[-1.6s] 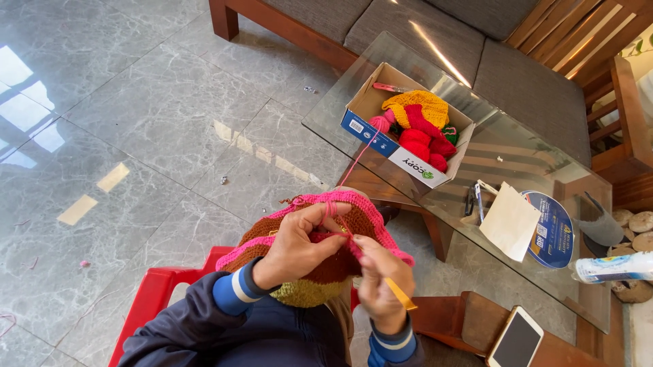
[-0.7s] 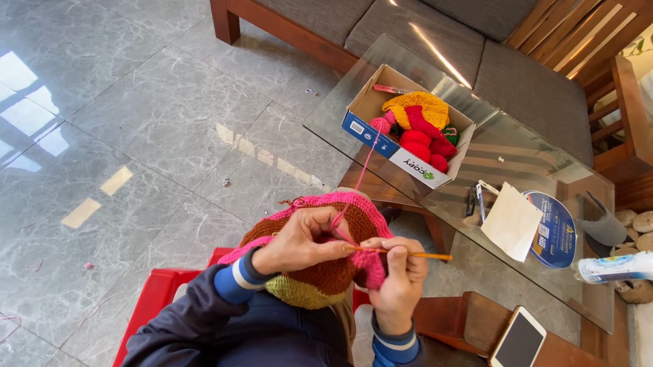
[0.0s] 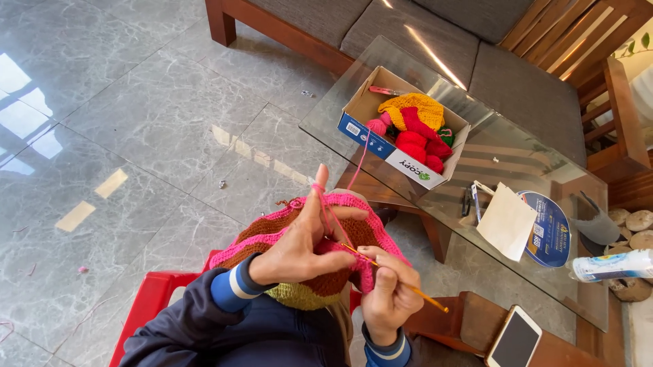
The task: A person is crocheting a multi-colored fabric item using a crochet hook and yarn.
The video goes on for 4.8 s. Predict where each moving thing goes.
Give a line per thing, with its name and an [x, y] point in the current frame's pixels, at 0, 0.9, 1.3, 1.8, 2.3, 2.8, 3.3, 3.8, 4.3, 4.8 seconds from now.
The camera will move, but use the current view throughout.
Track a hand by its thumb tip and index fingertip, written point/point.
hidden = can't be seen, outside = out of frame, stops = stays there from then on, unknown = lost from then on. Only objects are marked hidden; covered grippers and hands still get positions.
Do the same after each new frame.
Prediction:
orange crochet hook: [396, 278] [407, 271] [409, 271] [367, 270] [398, 281] [386, 256] [412, 252] [410, 267] [390, 279] [406, 249]
pink, brown and yellow crocheted piece: [311, 255] [308, 254] [309, 254] [303, 254] [305, 255] [303, 254] [321, 258] [324, 261] [317, 255] [308, 255]
left hand: [355, 256]/[321, 167] [348, 265]/[339, 184] [345, 265]/[347, 189] [356, 253]/[337, 186] [334, 256]/[357, 199] [351, 255]/[354, 193] [294, 214]/[289, 239] [317, 239]/[332, 258] [359, 259]/[356, 192] [347, 254]/[357, 202]
right hand: [388, 268]/[380, 260] [401, 263]/[389, 259] [403, 264]/[393, 265] [356, 260]/[359, 253] [392, 276]/[385, 265] [379, 251]/[371, 246] [414, 248]/[400, 252] [413, 261]/[398, 269] [381, 268]/[384, 258] [406, 245]/[394, 245]

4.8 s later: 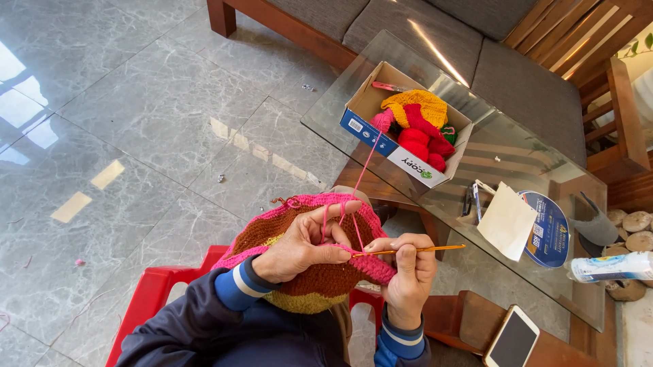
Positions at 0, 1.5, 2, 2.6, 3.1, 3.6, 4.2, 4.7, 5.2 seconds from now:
orange crochet hook: [408, 251] [395, 255] [371, 272] [406, 263] [398, 266] [401, 279] [398, 288] [405, 284] [402, 257]
left hand: [349, 254]/[360, 201] [314, 227]/[307, 249] [361, 258]/[354, 190] [361, 255]/[369, 220] [344, 227]/[347, 213] [366, 260]/[354, 190] [347, 256]/[362, 203] [347, 260]/[367, 219] [361, 258]/[365, 212]
right hand: [408, 247]/[396, 246] [398, 249]/[385, 252] [360, 265]/[364, 257] [401, 258]/[390, 254] [403, 261]/[389, 265] [393, 265]/[387, 260] [389, 281]/[386, 268] [398, 278]/[389, 268] [402, 253]/[390, 254]

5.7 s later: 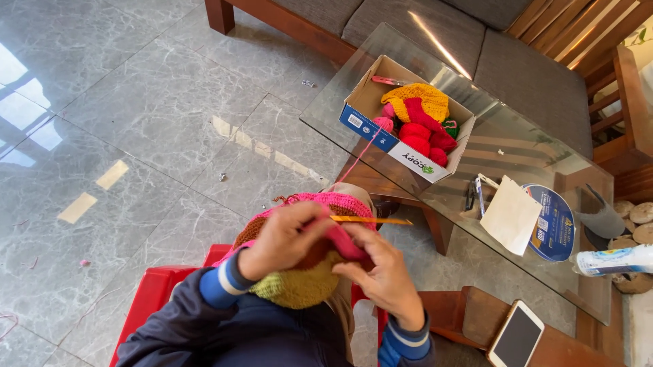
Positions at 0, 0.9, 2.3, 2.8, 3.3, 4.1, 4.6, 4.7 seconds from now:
orange crochet hook: [367, 220] [395, 257] [442, 308] [440, 296] [391, 239] [418, 270] [418, 256] [417, 253]
pink, brown and yellow crocheted piece: [304, 251] [322, 228] [346, 247] [346, 246] [326, 231] [350, 236] stops
pink yarn ball: [383, 124] [383, 124] hidden hidden [360, 112] stops
left hand: [332, 222]/[331, 223] [374, 259]/[361, 268] unknown
right hand: [331, 268]/[340, 227] [391, 277]/[380, 244] [413, 322]/[406, 312] [415, 308]/[407, 299] [370, 238]/[368, 234] [394, 271]/[389, 267] [398, 253]/[392, 250] [395, 249]/[390, 244]

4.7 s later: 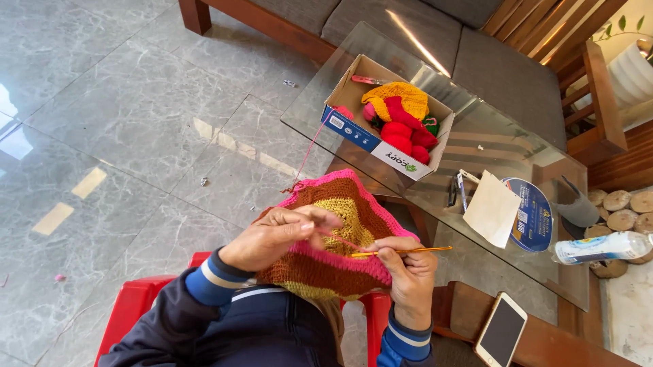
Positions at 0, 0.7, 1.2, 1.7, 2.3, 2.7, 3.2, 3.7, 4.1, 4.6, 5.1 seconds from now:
orange crochet hook: [402, 252] [391, 240] [382, 276] [398, 266] [398, 254] [399, 259] [377, 273] [406, 268] [368, 275] [398, 287] [398, 264]
pink, brown and yellow crocheted piece: [333, 239] [309, 233] [314, 232] [313, 233] [328, 240] [314, 234] stops
left hand: [313, 227]/[324, 249] [343, 255]/[346, 204] [342, 244]/[338, 200] [337, 246]/[342, 228] [321, 224]/[297, 229] [356, 256]/[327, 181] [343, 257]/[332, 187] [347, 258]/[348, 199] [351, 257]/[346, 200] [339, 256]/[357, 219] [335, 262]/[355, 232]
right hand: [380, 249]/[375, 244] [388, 237]/[382, 234] [357, 256]/[360, 245] [384, 257]/[379, 256] [395, 250]/[388, 253] [387, 254]/[382, 248] [366, 264]/[362, 255] [400, 264]/[392, 259] [356, 266]/[358, 255] [385, 275]/[381, 263] [392, 262]/[384, 258]

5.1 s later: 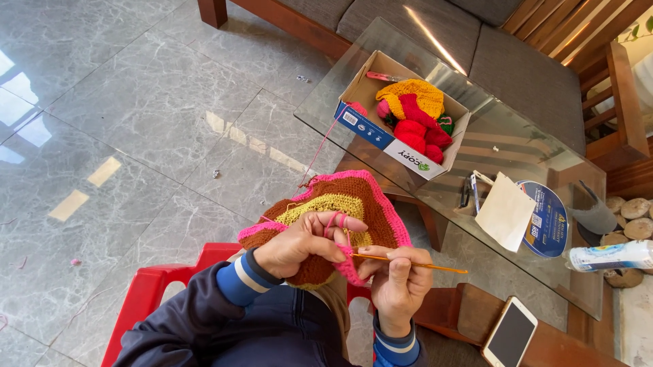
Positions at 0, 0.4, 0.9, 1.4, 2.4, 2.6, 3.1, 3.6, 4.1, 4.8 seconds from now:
orange crochet hook: [408, 263] [409, 251] [419, 255] [409, 248] [408, 285] [405, 262] [382, 273] [417, 270] [415, 258] [395, 273]
pink, brown and yellow crocheted piece: [326, 228] [326, 232] [325, 231] [325, 231] [326, 229] [326, 229] [325, 228] [327, 230] [344, 237] [328, 228]
left hand: [344, 258]/[365, 229] [353, 240]/[358, 245] [362, 257]/[351, 179] [353, 252]/[360, 200] [348, 241]/[351, 213] [357, 250]/[360, 217] [361, 254]/[359, 201] [354, 251]/[362, 231] [338, 224]/[319, 230] [363, 245]/[332, 176]
right hand: [402, 261]/[394, 256] [400, 246]/[391, 244] [403, 248]/[397, 243] [408, 246]/[396, 241] [391, 273]/[390, 261] [394, 253]/[385, 250] [368, 260]/[368, 253] [411, 263]/[399, 261] [414, 255]/[402, 255] [380, 263]/[370, 243]

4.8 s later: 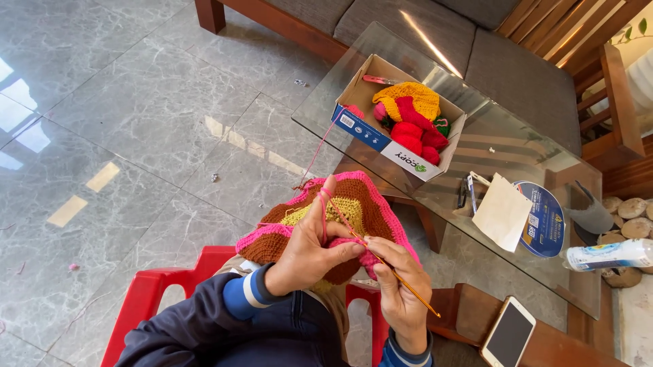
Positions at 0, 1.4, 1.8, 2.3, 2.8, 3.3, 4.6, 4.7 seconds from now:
orange crochet hook: [393, 273] [409, 281] [392, 262] [396, 267] [408, 252] [365, 273] [391, 275] [384, 272]
left hand: [361, 246]/[331, 178] [346, 255]/[364, 208] [364, 257]/[358, 193] [351, 259]/[357, 201] [347, 254]/[356, 213] [350, 248]/[351, 203] [367, 258]/[356, 197] [366, 257]/[354, 198]
right hand: [378, 264]/[368, 244] [396, 272]/[389, 263] [377, 254]/[372, 245] [385, 258]/[384, 248] [403, 250]/[389, 246] [351, 254]/[355, 250] [379, 262]/[377, 254] [372, 259]/[372, 249]

